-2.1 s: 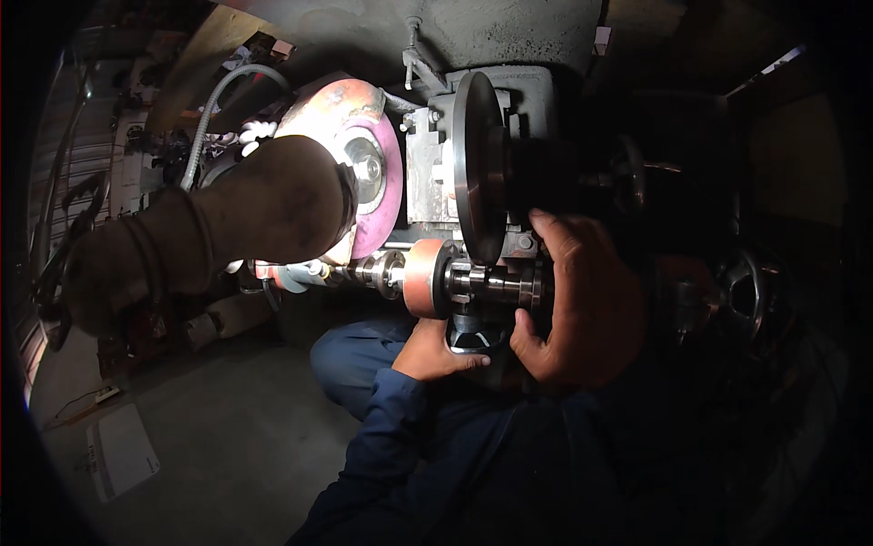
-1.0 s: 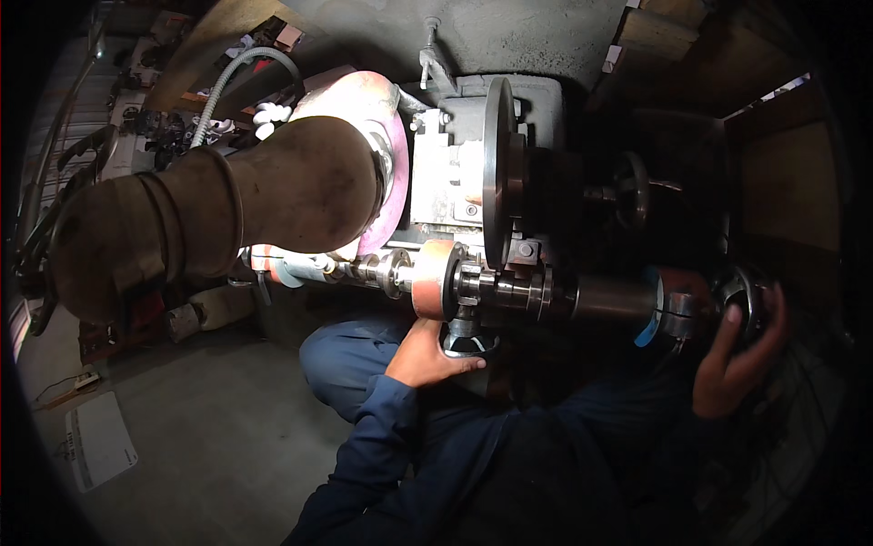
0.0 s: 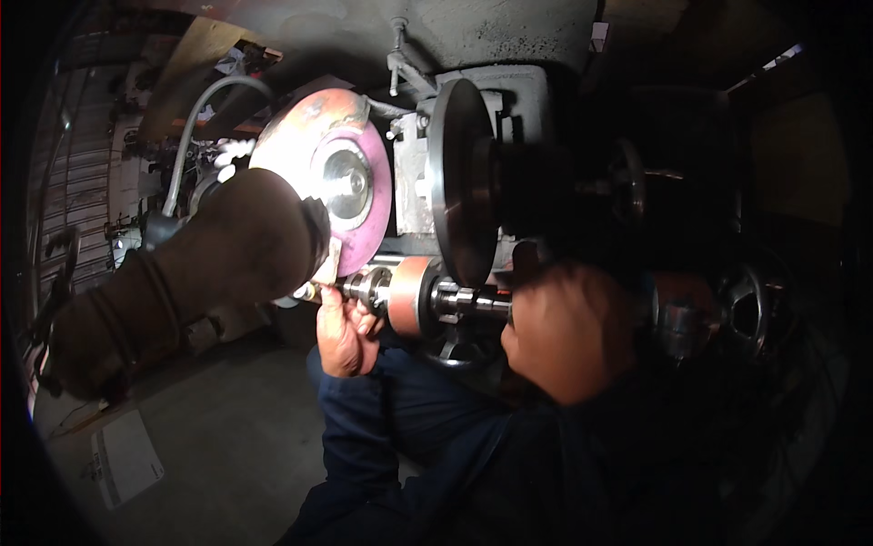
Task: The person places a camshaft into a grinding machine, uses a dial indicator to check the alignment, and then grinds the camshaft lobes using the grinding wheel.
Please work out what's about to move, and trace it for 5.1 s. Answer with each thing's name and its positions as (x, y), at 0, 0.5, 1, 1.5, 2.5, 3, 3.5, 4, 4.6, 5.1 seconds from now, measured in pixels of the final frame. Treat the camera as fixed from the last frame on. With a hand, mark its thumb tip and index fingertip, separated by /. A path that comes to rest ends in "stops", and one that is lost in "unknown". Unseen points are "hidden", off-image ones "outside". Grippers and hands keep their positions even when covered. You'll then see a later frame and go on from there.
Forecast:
steel camshaft: (385, 291) (393, 272) (388, 274) (394, 280) (385, 285) (386, 287) (363, 387) stops
dial indicator with articulated magnetic stand: hidden hidden hidden hidden hidden hidden hidden hidden (782, 402) (615, 514)
left hand: (321, 284)/(353, 282) (330, 260)/(360, 282) (322, 265)/(355, 273) (319, 278)/(356, 296) (448, 346)/(435, 314) (429, 338)/(412, 308) (240, 267)/(231, 255) (260, 197)/(262, 182) (260, 263)/(258, 247) (559, 505)/(567, 478)
right hand: (525, 312)/(524, 285) (544, 295)/(549, 287) (531, 319)/(534, 274) (567, 369)/(563, 356) (547, 309)/(547, 262) (539, 317)/(538, 267) (645, 397)/(716, 379) (751, 417)/(754, 413) (775, 391)/(797, 395) (598, 506)/(638, 509)

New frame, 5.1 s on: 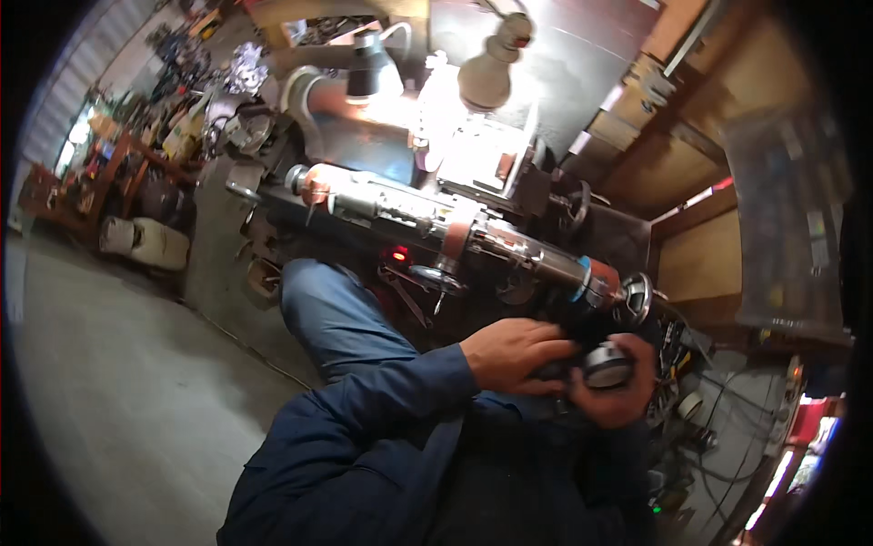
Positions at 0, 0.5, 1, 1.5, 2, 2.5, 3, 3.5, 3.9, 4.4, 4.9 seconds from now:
dial indicator with articulated magnetic stand: (607, 366) (496, 367) (482, 358) (432, 141) (402, 143) (427, 141) (440, 160) (443, 166) (447, 163) (452, 153) (446, 154)
left hand: (549, 385)/(560, 340) (498, 368)/(491, 359) (482, 339)/(480, 352) (375, 213)/(388, 182) (363, 201)/(381, 184) (360, 204)/(376, 190) (365, 195)/(376, 159) (405, 150)/(390, 134) (412, 151)/(407, 134) (415, 143)/(410, 136) (416, 139)/(417, 125)
right hand: (588, 370)/(627, 340) (465, 378)/(486, 354) (458, 363)/(466, 332) (392, 156)/(401, 129) (373, 168)/(384, 134) (409, 164)/(415, 126) (429, 175)/(446, 141) (428, 174)/(444, 147) (435, 166)/(450, 148) (439, 157)/(451, 138) (437, 157)/(448, 143)

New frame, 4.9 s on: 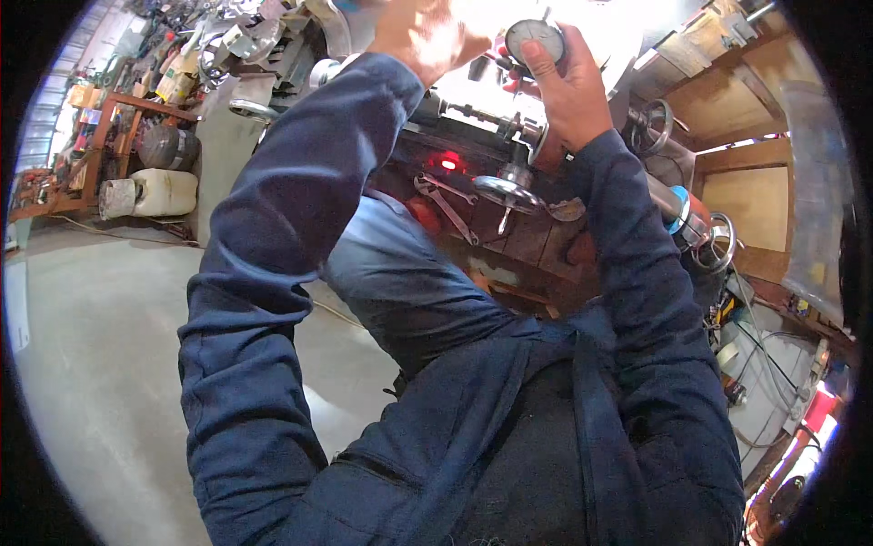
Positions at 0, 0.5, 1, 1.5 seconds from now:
dial indicator with articulated magnetic stand: (533, 44) (532, 49) (521, 46) (516, 47)
left hand: (494, 22)/(492, 7) (458, 30)/(444, 20) (476, 37)/(445, 25) (465, 35)/(431, 26)

